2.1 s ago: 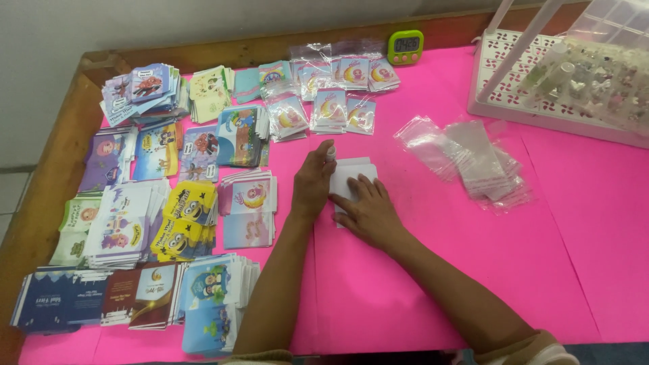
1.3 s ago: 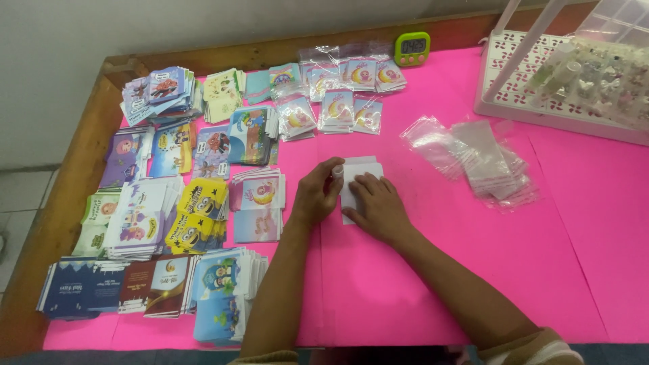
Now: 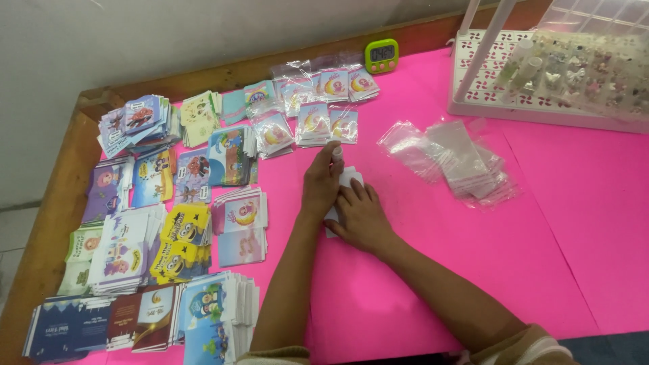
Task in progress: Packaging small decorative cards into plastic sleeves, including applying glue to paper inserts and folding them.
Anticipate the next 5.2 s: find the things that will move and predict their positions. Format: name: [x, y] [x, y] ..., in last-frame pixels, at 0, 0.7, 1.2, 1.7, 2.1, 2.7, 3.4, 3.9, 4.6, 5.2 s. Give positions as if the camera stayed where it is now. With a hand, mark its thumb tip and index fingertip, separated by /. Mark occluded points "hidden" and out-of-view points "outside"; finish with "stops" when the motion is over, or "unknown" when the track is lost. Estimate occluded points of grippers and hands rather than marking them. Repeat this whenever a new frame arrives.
purple glue stick: [337, 155] [334, 164] [272, 156] stops
left hand: [340, 164]/[337, 143] [328, 176]/[329, 155] [280, 167]/[255, 152] [281, 170]/[259, 158] [275, 165]/[269, 174] [312, 189]/[312, 177] [320, 188]/[320, 173] [322, 198]/[320, 161] [322, 198]/[327, 173] [321, 198]/[333, 179]
right hand: [324, 222]/[336, 199] [334, 213]/[335, 195] [336, 210]/[344, 172] [335, 209]/[345, 175] [332, 208]/[341, 179] [334, 206]/[345, 176] [335, 205]/[343, 179] [335, 205]/[344, 179] [334, 205]/[343, 171] [335, 206]/[346, 178]

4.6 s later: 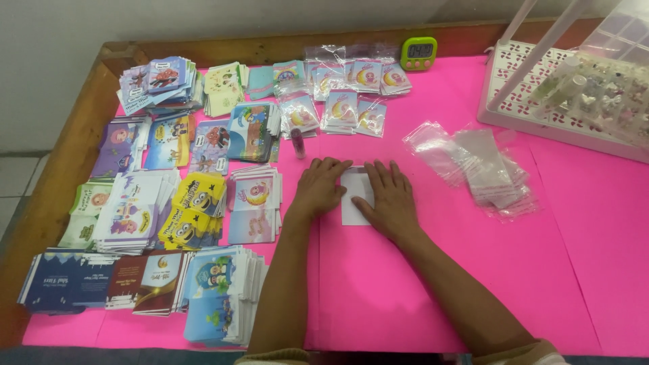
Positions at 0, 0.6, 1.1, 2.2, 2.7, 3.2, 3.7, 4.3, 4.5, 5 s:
small paper envelope with moon print: [358, 193] [359, 194] [361, 196] [362, 195] [362, 196] [362, 195] [362, 181] [361, 176] stops
left hand: [341, 188]/[350, 164] [342, 188]/[355, 171] [342, 190]/[345, 170] [329, 206]/[344, 176] [338, 212]/[343, 174] [335, 216]/[345, 173] [353, 194]/[343, 168] [345, 185]/[336, 155] [344, 183]/[339, 159] [393, 198]/[375, 168]
right hand: [355, 198]/[367, 165] [354, 198]/[368, 172] [360, 215]/[369, 174] [374, 202]/[370, 180] [375, 198]/[370, 180] [372, 195]/[373, 174] [382, 181]/[377, 166] [380, 193]/[383, 156] [380, 194]/[374, 165] [370, 198]/[371, 172]

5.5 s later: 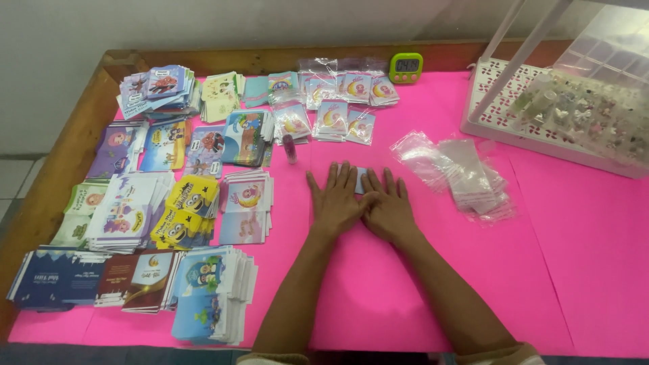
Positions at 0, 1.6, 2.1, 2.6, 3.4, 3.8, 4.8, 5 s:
small paper envelope with moon print: [359, 180] [352, 175] [353, 174] [354, 176] [357, 176] [358, 179] [350, 166] [348, 169]
right hand: [363, 205]/[363, 177] [361, 197]/[360, 178] [361, 195]/[359, 177] [358, 185]/[364, 182] [368, 183]/[364, 154] [368, 182]/[366, 149] [399, 159]/[391, 141] [407, 167]/[403, 154]

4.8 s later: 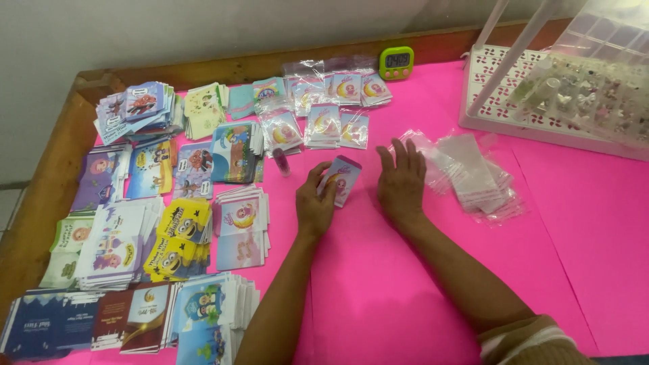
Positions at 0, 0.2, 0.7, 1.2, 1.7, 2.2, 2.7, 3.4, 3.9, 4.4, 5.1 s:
small paper envelope with moon print: [340, 180] [338, 183] [343, 186] [342, 186] [342, 185] [324, 159] [326, 156] [324, 154] [318, 157] [330, 160] [326, 165]
clear plastic sleeve: [414, 154] [411, 157] [395, 164] [389, 167] [373, 188] [356, 213] [356, 210] [348, 206] [358, 211] [354, 203] [354, 205]
left hand: [334, 186]/[331, 164] [333, 189]/[331, 161] [343, 181]/[343, 179] [337, 182]/[340, 180] [338, 181]/[341, 179] [326, 180]/[322, 158] [344, 187]/[321, 157] [341, 183]/[319, 158] [328, 177]/[314, 165] [342, 183]/[332, 171] [337, 179]/[326, 172]
right hand: [391, 167]/[381, 149] [400, 173]/[395, 159] [369, 170]/[362, 168] [361, 176]/[373, 152] [374, 168]/[374, 160] [355, 189]/[354, 192] [352, 187]/[353, 186] [354, 186]/[353, 184] [355, 188]/[355, 185] [360, 184]/[359, 186] [353, 188]/[354, 182]

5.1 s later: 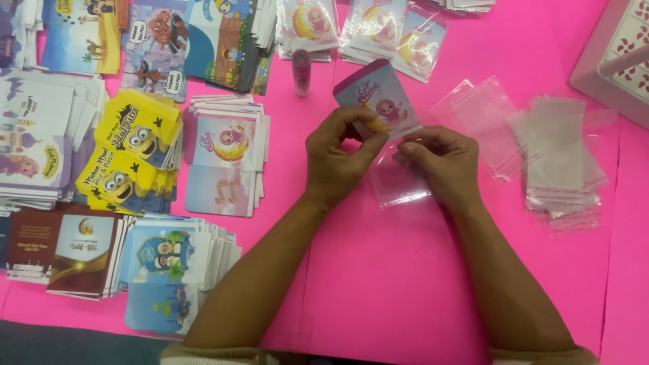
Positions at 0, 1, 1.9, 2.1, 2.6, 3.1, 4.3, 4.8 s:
small paper envelope with moon print: [377, 102] [380, 118] [394, 144] [394, 144] [404, 157] [402, 147] [414, 136] [427, 82]
clear plastic sleeve: [400, 174] [400, 177] [397, 159] [397, 158] [404, 157] [400, 147] [412, 126] [429, 77]
left hand: [387, 130]/[375, 115] [363, 139]/[351, 83] [369, 115]/[372, 114] [371, 116]/[373, 110] [386, 126]/[385, 133] [383, 123]/[378, 115] [388, 136]/[375, 90] [377, 123]/[346, 71]
right hand: [399, 144]/[403, 134] [409, 143]/[416, 120] [401, 154]/[421, 97] [396, 163]/[408, 105] [400, 158]/[412, 105] [401, 157]/[408, 110] [412, 139]/[437, 90] [415, 127]/[441, 90]

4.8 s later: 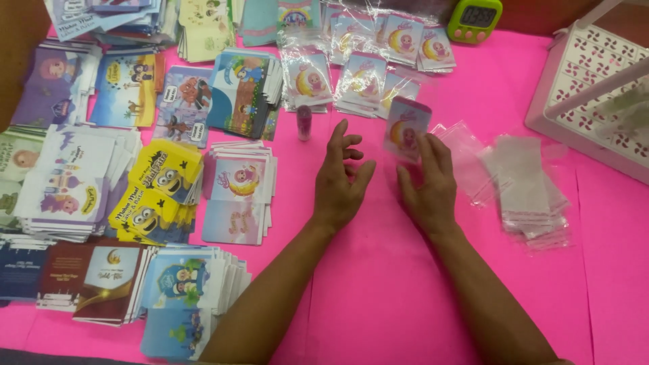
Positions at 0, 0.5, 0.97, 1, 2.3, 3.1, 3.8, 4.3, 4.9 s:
purple glue stick: [304, 123] [304, 123] [304, 123] [304, 123] [304, 123] [304, 123] [304, 123] [301, 124] [314, 152]
clear plastic sleeve: [409, 125] [402, 112] stops
unfolded paper envelope with moon print: [233, 199] [233, 199] [233, 199] [233, 199] [227, 194] [343, 194] [352, 190] [347, 195] [344, 197]
left hand: [370, 161]/[343, 122] [367, 167]/[340, 130] [371, 173]/[352, 134] [371, 174]/[353, 135] [263, 195]/[257, 182] [336, 190]/[322, 164] [321, 166]/[311, 148] [313, 133]/[302, 124] [327, 158]/[320, 142]
right hand: [402, 164]/[420, 134] [385, 153]/[412, 128] [385, 156]/[395, 138] [384, 156]/[395, 137] [385, 155]/[400, 131] [383, 162]/[382, 158] [356, 194]/[365, 155] [354, 201]/[359, 167] [351, 197]/[350, 176]

